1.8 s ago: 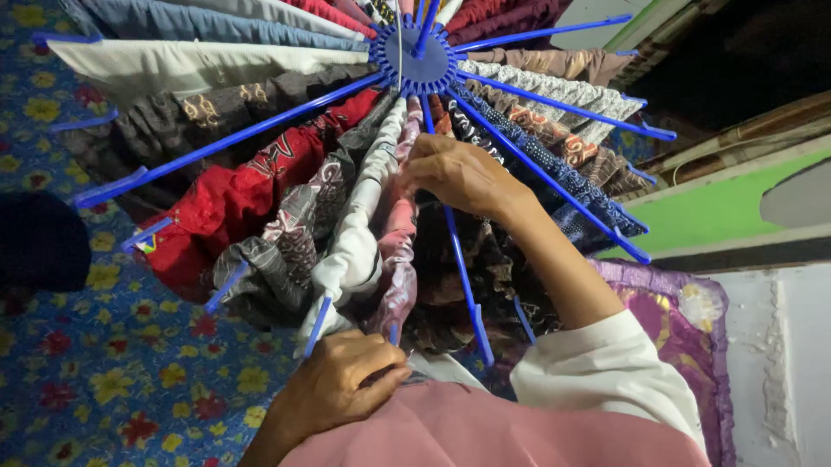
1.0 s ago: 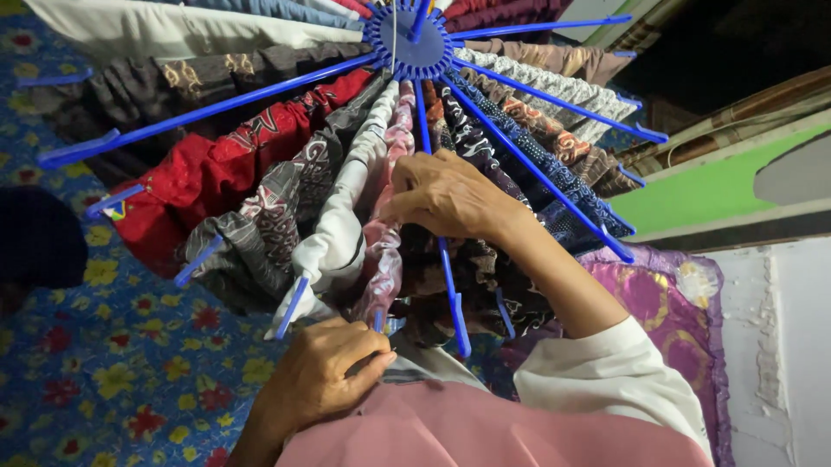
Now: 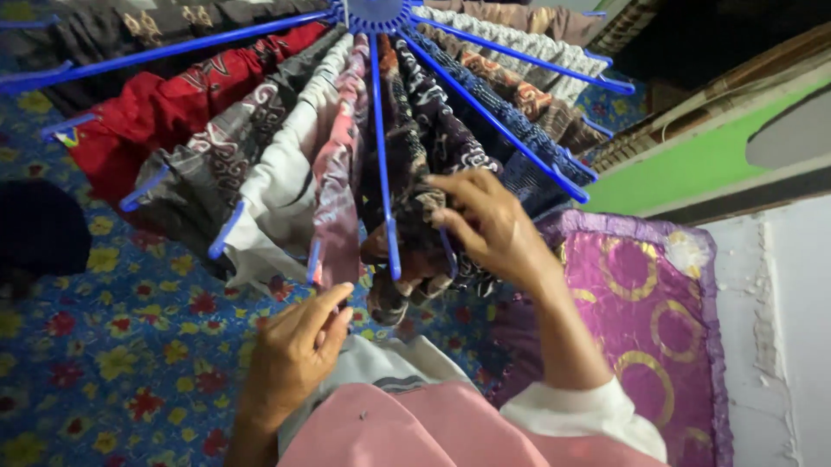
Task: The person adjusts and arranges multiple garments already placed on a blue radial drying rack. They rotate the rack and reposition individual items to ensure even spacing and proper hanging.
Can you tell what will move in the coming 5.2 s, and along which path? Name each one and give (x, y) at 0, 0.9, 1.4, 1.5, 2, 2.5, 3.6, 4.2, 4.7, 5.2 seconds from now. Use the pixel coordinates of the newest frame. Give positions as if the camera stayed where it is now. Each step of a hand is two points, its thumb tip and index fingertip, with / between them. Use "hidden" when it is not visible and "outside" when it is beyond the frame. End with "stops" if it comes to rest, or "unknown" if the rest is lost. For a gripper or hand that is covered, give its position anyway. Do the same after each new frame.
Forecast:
blue radial drying rack: (374, 10) outside outside outside outside outside outside outside stops
black and tan batik garment: (415, 188) (418, 171) (400, 159) (400, 158) (398, 154) (391, 160) (394, 149) (386, 155) (393, 151) (394, 148)
left hand: (347, 316)/(347, 287) (393, 176)/(403, 166) (379, 114)/(382, 107) (375, 111)/(381, 97) (380, 103)/(372, 84) (389, 146)/(386, 146) (383, 206)/(381, 196) (374, 210)/(369, 203) (414, 293)/(424, 255) (411, 284)/(411, 258)
right hand: (437, 214)/(430, 182) (441, 251)/(447, 225) (424, 253)/(429, 230) (423, 253)/(428, 230) (415, 252)/(416, 226) (391, 265)/(392, 233) (397, 272)/(391, 232) (390, 267)/(388, 229) (405, 197)/(395, 179) (398, 183)/(397, 172)

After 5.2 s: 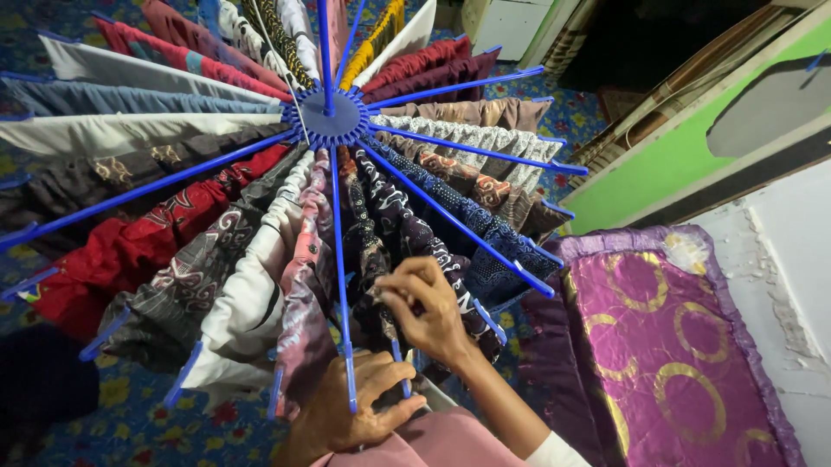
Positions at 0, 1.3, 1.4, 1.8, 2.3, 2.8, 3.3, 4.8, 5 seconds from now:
black and tan batik garment: (371, 259) (318, 251) (316, 254) (315, 276) (303, 278) (335, 272) (356, 265) (391, 252) (420, 269)
left hand: (420, 400)/(412, 375) (385, 389)/(381, 376) (385, 391)/(379, 375) (386, 392)/(386, 371) (353, 385)/(334, 327) (268, 362)/(263, 330) (337, 188)/(334, 175) (360, 177)/(355, 182) (369, 182)/(366, 175)
right hand: (383, 295)/(379, 285) (371, 327)/(353, 300) (383, 304)/(363, 275) (370, 248)/(341, 225) (353, 198)/(343, 192) (364, 218)/(347, 201) (373, 278)/(365, 263) (372, 279)/(361, 257) (408, 263)/(407, 219)

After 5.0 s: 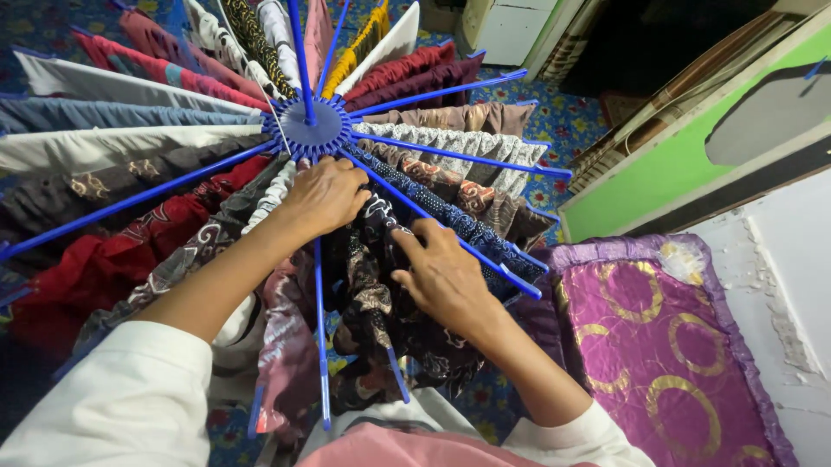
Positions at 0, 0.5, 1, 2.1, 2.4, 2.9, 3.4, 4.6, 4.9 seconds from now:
blue radial drying rack: (310, 125) (310, 125) (310, 125) (310, 125) (310, 125) (314, 119) (318, 120) (340, 129) (340, 129)
dark purple garment with white swirls: (393, 253) (409, 266) (412, 265) (420, 273) (419, 273) (414, 285) (405, 247) (433, 266) (431, 262)
left hand: (362, 193)/(360, 186) (395, 221)/(384, 223) (397, 226)/(387, 230) (420, 249)/(414, 256) (414, 253)/(405, 253) (424, 267)/(423, 269) (441, 287)/(439, 284) (382, 233)/(391, 223) (366, 207)/(364, 207)
right hand: (400, 275)/(397, 231) (415, 272)/(405, 237) (416, 272)/(407, 239) (443, 303)/(440, 282) (444, 304)/(442, 288) (445, 327)/(453, 294) (473, 335)/(475, 311) (483, 348)/(477, 314) (484, 348)/(478, 312)

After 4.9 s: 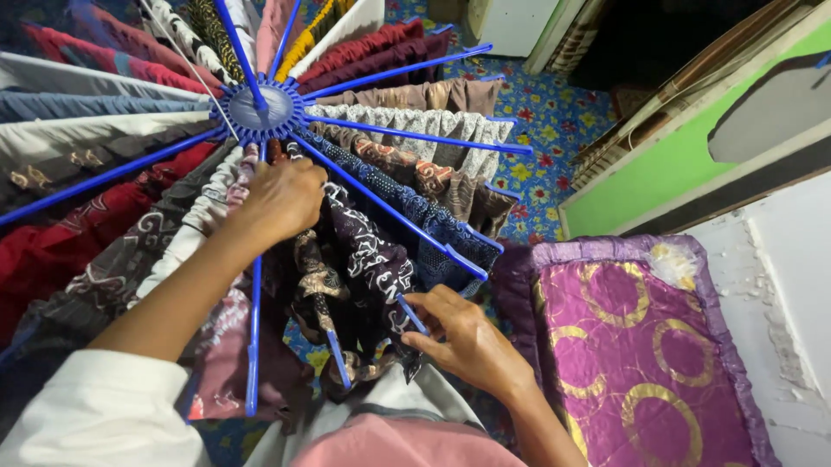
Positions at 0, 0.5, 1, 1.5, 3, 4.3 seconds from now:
navy dotted garment: (413, 210) (413, 210) (413, 210) (413, 210) (407, 224) (386, 236)
left hand: (310, 192)/(309, 192) (303, 183)/(305, 171) (311, 189)/(305, 202) (333, 218)/(320, 233) (381, 183)/(375, 187) (334, 168)/(331, 171)
right hand: (409, 339)/(405, 302) (411, 342)/(408, 302) (403, 344)/(401, 303) (399, 350)/(396, 310) (469, 273)/(471, 256) (453, 298)/(452, 281)

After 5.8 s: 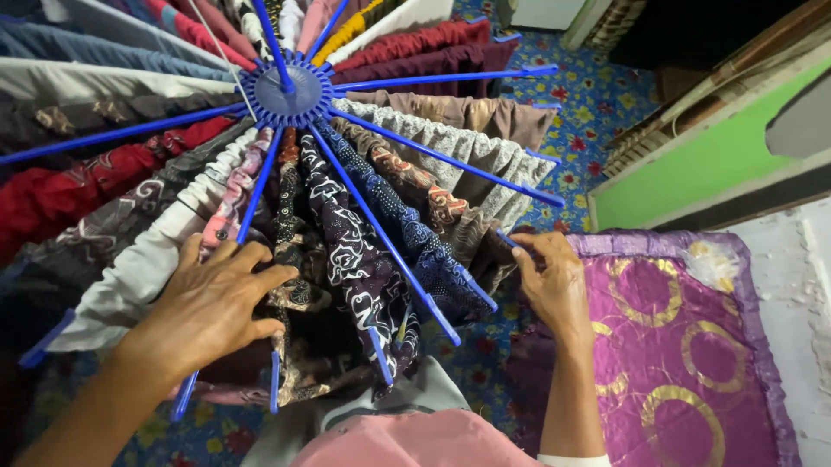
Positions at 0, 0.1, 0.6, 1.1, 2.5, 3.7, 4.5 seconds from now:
blue radial drying rack: (287, 91) (278, 93) (254, 94) (238, 107) (236, 132) (220, 139) (245, 125)
brown garment with orange motifs: (444, 208) (429, 212) (368, 247) (319, 274) (276, 323) (279, 335) (315, 327)
left hand: (278, 328)/(289, 272) (257, 332)/(273, 273) (224, 294)/(241, 240) (293, 185)/(299, 183) (275, 185)/(284, 182) (305, 273)/(304, 272) (338, 297)/(346, 297)
right hand: (518, 252)/(515, 238) (504, 262)/(501, 247) (441, 314)/(436, 290) (365, 355)/(383, 289) (309, 426)/(302, 356) (327, 412)/(324, 350) (365, 383)/(367, 334)

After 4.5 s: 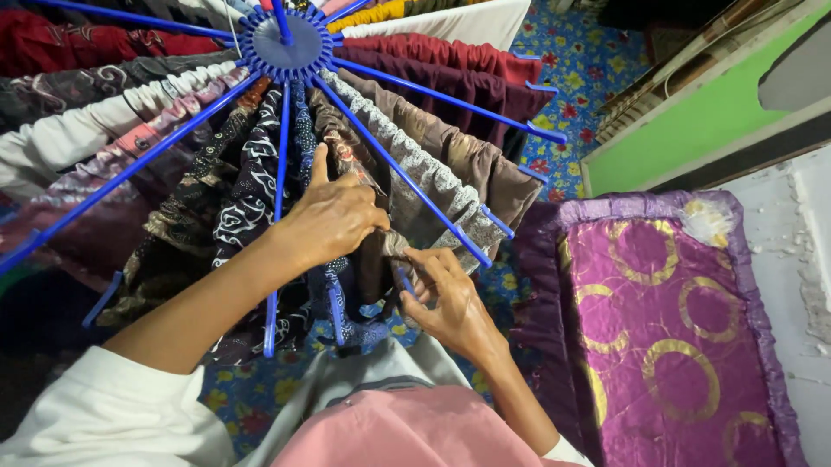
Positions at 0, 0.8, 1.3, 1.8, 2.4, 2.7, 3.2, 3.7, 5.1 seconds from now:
blue radial drying rack: (286, 42) (306, 42) (310, 53) (305, 44) (298, 48) (294, 51) (302, 50) (316, 49) (305, 49)
brown garment with orange motifs: (370, 227) (326, 239) stops
white and grey speckled garment: (422, 171) (422, 171) (419, 191) (414, 205) (400, 194) (390, 193) (388, 193) (390, 203) (397, 202)
left hand: (372, 224)/(378, 226) (362, 215)/(378, 209) (386, 139)/(378, 159) (402, 161)/(398, 167) (388, 247)/(395, 232) (441, 365)/(454, 358) (384, 234)/(386, 216) (363, 169)/(361, 162) (445, 309)/(445, 301)
right hand: (406, 296)/(405, 252) (516, 226)/(523, 198) (491, 249)/(485, 227) (474, 261)/(470, 237) (454, 260)/(456, 241) (436, 259)/(431, 222) (431, 274)/(422, 232) (437, 280)/(424, 238) (386, 139)/(363, 126)

